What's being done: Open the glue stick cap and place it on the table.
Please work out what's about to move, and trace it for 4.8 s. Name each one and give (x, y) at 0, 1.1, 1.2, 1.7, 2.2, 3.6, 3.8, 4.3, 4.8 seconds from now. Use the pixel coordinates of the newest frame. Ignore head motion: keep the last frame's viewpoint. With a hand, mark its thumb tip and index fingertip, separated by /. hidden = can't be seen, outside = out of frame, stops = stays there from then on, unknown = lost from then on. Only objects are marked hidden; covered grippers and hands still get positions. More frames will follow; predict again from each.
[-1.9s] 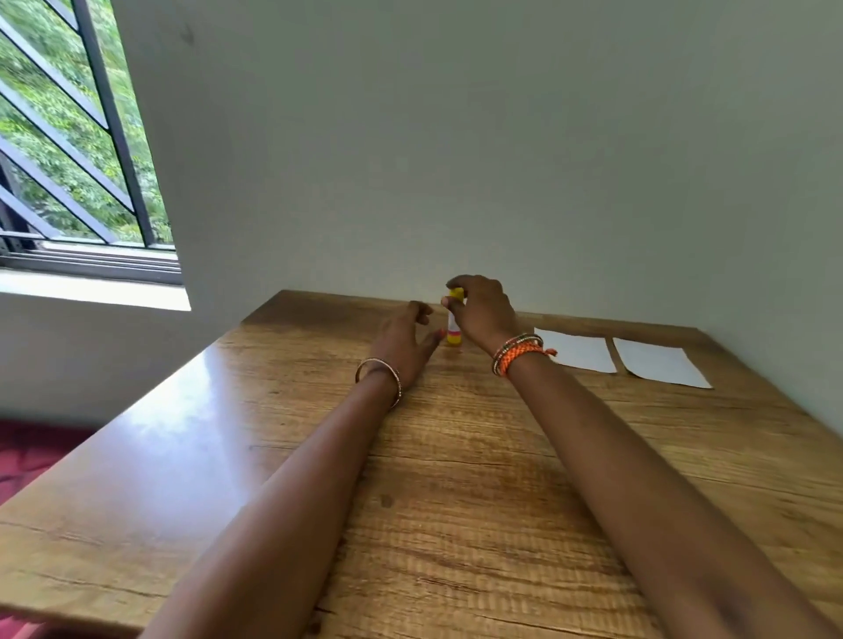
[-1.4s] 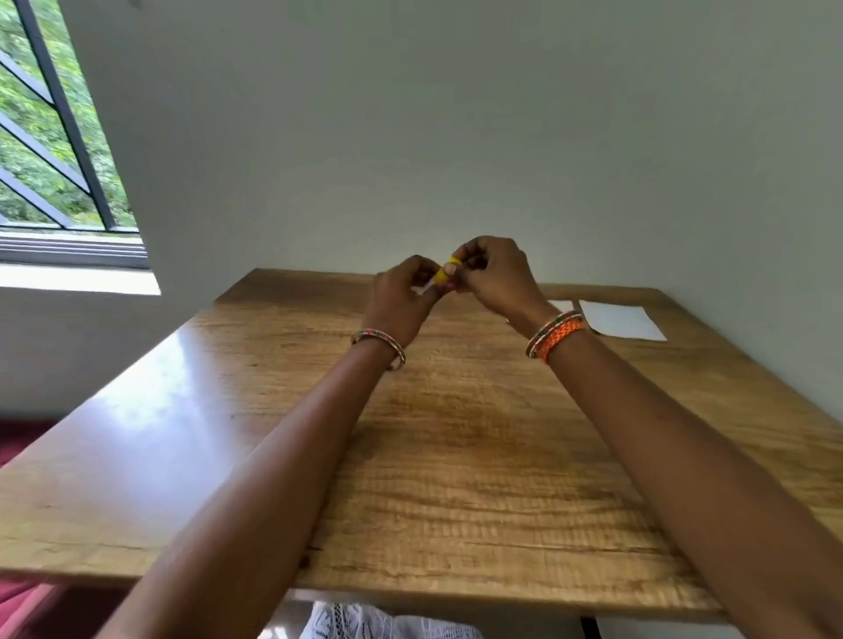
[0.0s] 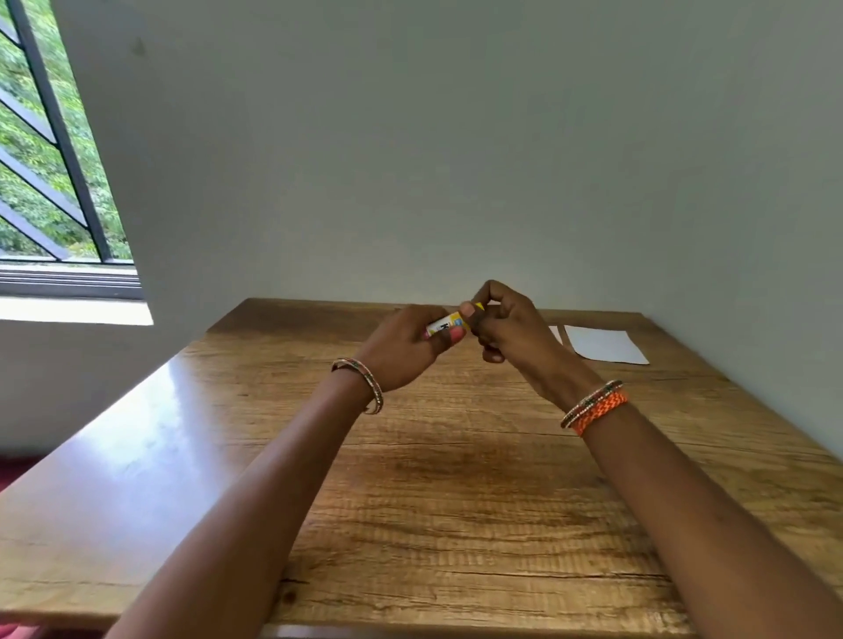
white and yellow glue stick: (444, 324) (442, 327) (444, 325) (438, 318) (437, 325) (416, 340) (416, 346) (427, 345) (430, 360)
yellow glue stick cap: (476, 310) (475, 309) (474, 313) (470, 304) (465, 319) (441, 329) (443, 335) (457, 333) (557, 290)
left hand: (462, 324)/(454, 339) (451, 335)/(458, 320) (452, 339)/(456, 320) (432, 302)/(442, 325) (448, 328)/(445, 326) (426, 326)/(409, 360) (427, 328)/(409, 364) (435, 348)/(412, 367) (435, 348)/(419, 383)
right hand: (460, 305)/(476, 317) (460, 302)/(469, 313) (463, 295)/(475, 315) (456, 302)/(463, 304) (467, 296)/(463, 316) (459, 328)/(431, 314) (460, 333)/(434, 318) (443, 327)/(442, 338) (554, 289)/(542, 284)

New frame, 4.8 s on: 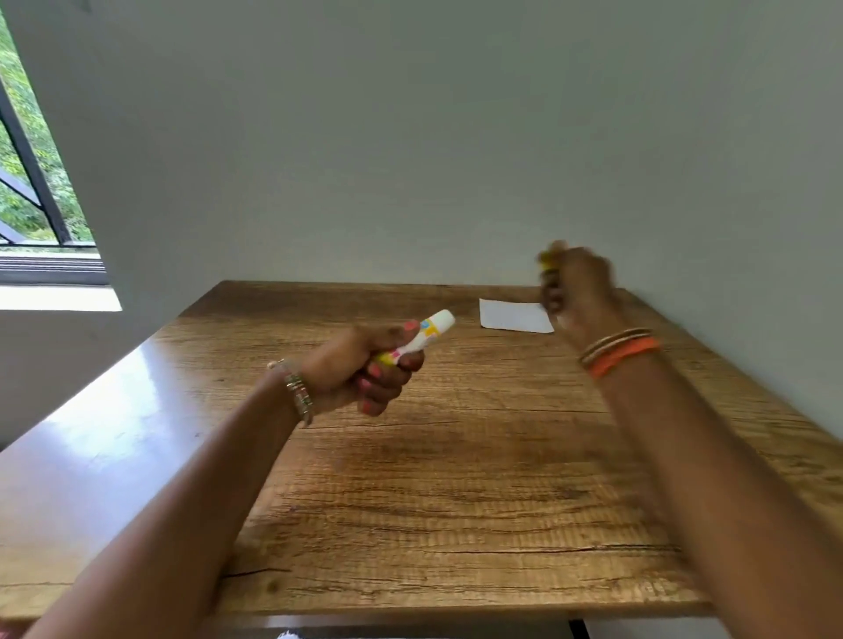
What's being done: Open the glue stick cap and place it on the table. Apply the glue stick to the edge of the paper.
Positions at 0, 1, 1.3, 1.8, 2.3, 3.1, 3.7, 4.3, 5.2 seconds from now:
white and yellow glue stick: (416, 339) (419, 331) (431, 332) (421, 322) (404, 308) (399, 317) (390, 302) (392, 306) (407, 309)
yellow glue stick cap: (547, 262) (510, 310) (556, 330) (556, 343) (557, 357) stops
left hand: (420, 325)/(405, 362) (425, 334)/(438, 335) (431, 338)/(435, 326) (433, 333)/(428, 319) (417, 316)/(410, 309) (399, 312)/(408, 306) (387, 300)/(398, 299) (388, 300)/(401, 306) (400, 307)/(420, 295)
right hand: (542, 263)/(531, 257) (496, 312)/(502, 300) (546, 339)/(558, 327) (492, 299)/(487, 311) (412, 339)/(413, 331) (409, 337)/(409, 337) (405, 322)/(407, 324) (404, 339)/(405, 318) (432, 336)/(419, 329)

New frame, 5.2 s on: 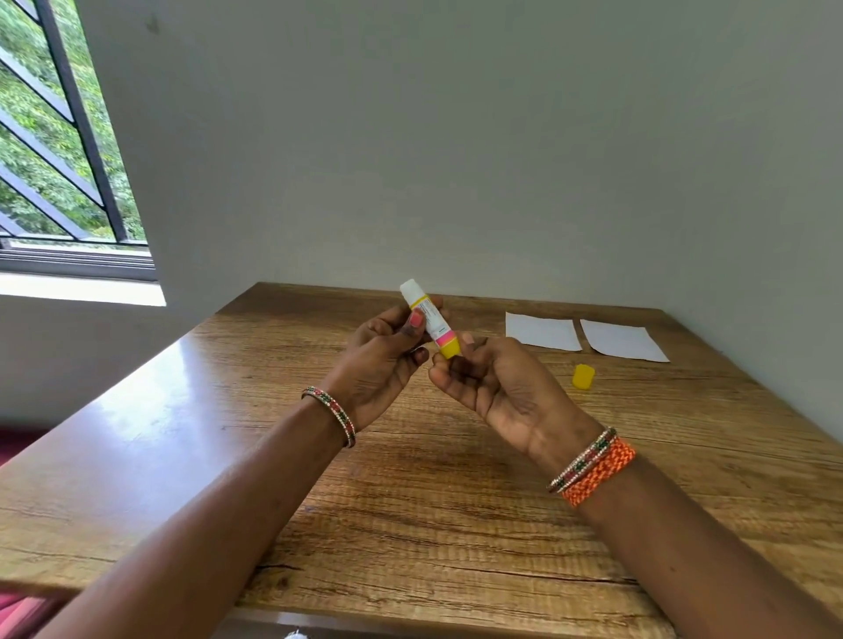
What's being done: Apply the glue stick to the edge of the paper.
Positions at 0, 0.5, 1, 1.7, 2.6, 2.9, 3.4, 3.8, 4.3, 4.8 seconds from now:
white and yellow glue stick: (431, 319) (423, 306) (422, 309) (427, 314) (614, 266) (629, 277) (613, 290) (521, 290) (487, 345) (460, 362)
white paper square: (543, 332) (543, 332) (543, 332) (543, 332) (543, 332) (547, 330) (513, 343) (491, 428) (479, 449) (469, 427)
left hand: (424, 316)/(444, 305) (423, 309)/(434, 301) (422, 313)/(429, 309) (427, 315)/(443, 314) (478, 321)/(487, 322) (529, 315)/(528, 304) (497, 345)/(490, 324) (461, 438)/(473, 409) (434, 456)/(437, 406) (429, 432)/(404, 371)
right hand: (454, 347)/(441, 339) (444, 323)/(436, 353) (430, 334)/(451, 334) (449, 336)/(430, 353) (612, 258)/(614, 262) (626, 274)/(633, 282) (607, 282)/(618, 292) (511, 289)/(514, 288) (477, 349)/(482, 339) (445, 362)/(463, 362)

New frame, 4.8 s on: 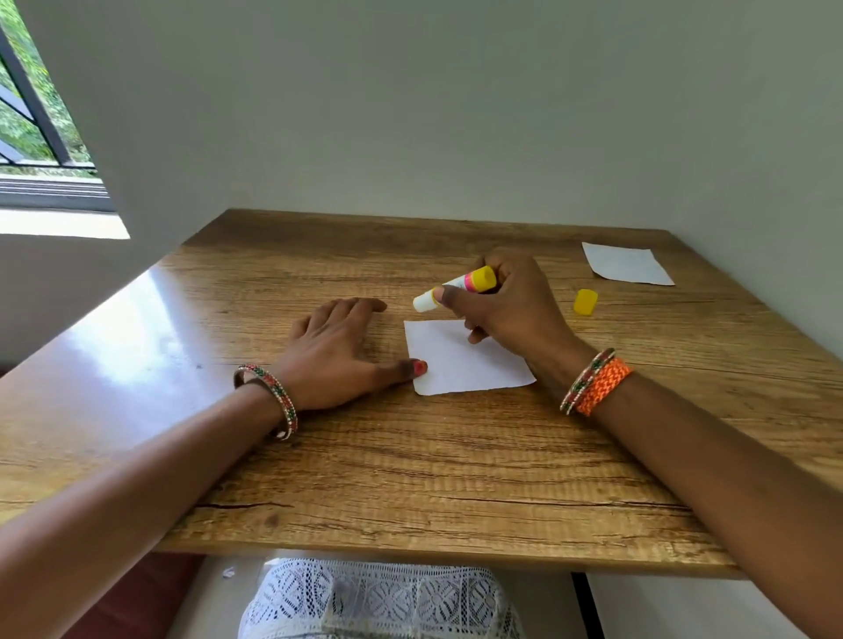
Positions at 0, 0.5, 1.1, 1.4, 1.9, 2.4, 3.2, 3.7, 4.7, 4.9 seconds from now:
white and yellow glue stick: (454, 289) (437, 302) (451, 301) (452, 276) (438, 294) (454, 293) (499, 291) (521, 287) stops
left hand: (421, 363)/(394, 300) (420, 361)/(383, 309) (423, 359)/(382, 325) (422, 360)/(388, 322) (422, 361)/(374, 327) (423, 365)/(420, 316) (425, 364)/(424, 325) stops
right hand: (437, 290)/(458, 289) (417, 301)/(442, 307) (430, 299)/(449, 294) (435, 285)/(451, 271) (421, 308)/(434, 294) (437, 303)/(450, 284) (483, 298)/(498, 277) (502, 293)/(523, 273) (504, 293)/(523, 282) (508, 292)/(528, 282)

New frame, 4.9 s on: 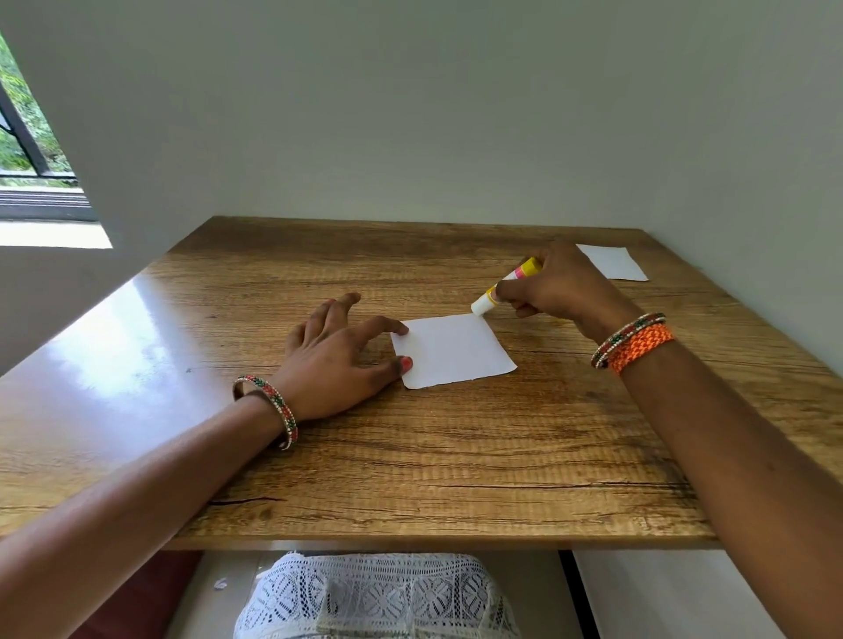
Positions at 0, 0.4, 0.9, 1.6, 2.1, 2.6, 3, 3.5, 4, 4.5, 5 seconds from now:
white and yellow glue stick: (506, 286) (505, 287) (503, 290) (518, 317) (534, 336) (523, 260) (511, 281) (508, 285) (477, 291) (481, 305) (488, 323)
white paper square: (452, 350) (452, 350) (452, 350) (452, 350) (452, 350) (444, 355) (431, 359) (426, 356) stops
left hand: (408, 360)/(410, 323) (468, 340)/(469, 305) (461, 353)/(461, 319) (463, 352)/(460, 321) (462, 353)/(459, 320) (423, 331)/(420, 317) (424, 349)/(406, 329) (425, 350)/(430, 314) (424, 361)/(422, 336) stops
right hand: (490, 290)/(509, 280) (486, 289)/(512, 275) (485, 295)/(510, 277) (497, 324)/(520, 303) (509, 346)/(529, 320) (510, 261)/(525, 256) (499, 281)/(513, 275) (497, 286)/(512, 278) (461, 298)/(480, 287) (464, 313)/(481, 297) (467, 337)/(485, 311)

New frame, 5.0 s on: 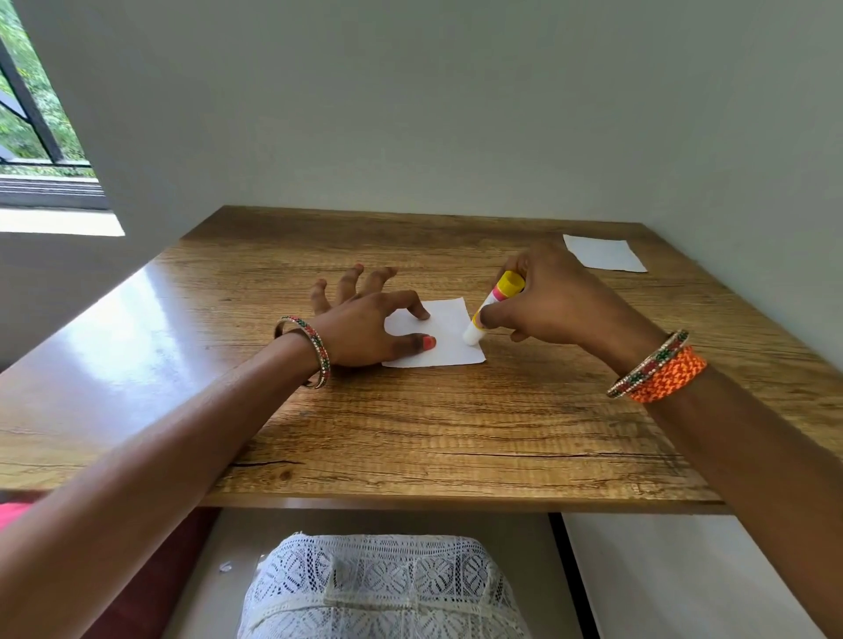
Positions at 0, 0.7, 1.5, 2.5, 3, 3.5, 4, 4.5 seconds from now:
white and yellow glue stick: (493, 307) (546, 193) (484, 281) (470, 298) (474, 314) (525, 220) (486, 247) (449, 238)
left hand: (430, 342)/(428, 318) (440, 338)/(413, 328) (433, 347)/(417, 324) (423, 329)/(416, 322) (422, 330)/(416, 325) (421, 331)/(418, 323) (446, 260)/(455, 256) (454, 241)/(464, 236)
right hand: (473, 319)/(490, 295) (528, 189)/(539, 186) (463, 291)/(479, 281) (442, 311)/(466, 293) (441, 321)/(473, 295) (506, 221)/(519, 209) (486, 245)/(482, 251) (468, 236)/(443, 253)

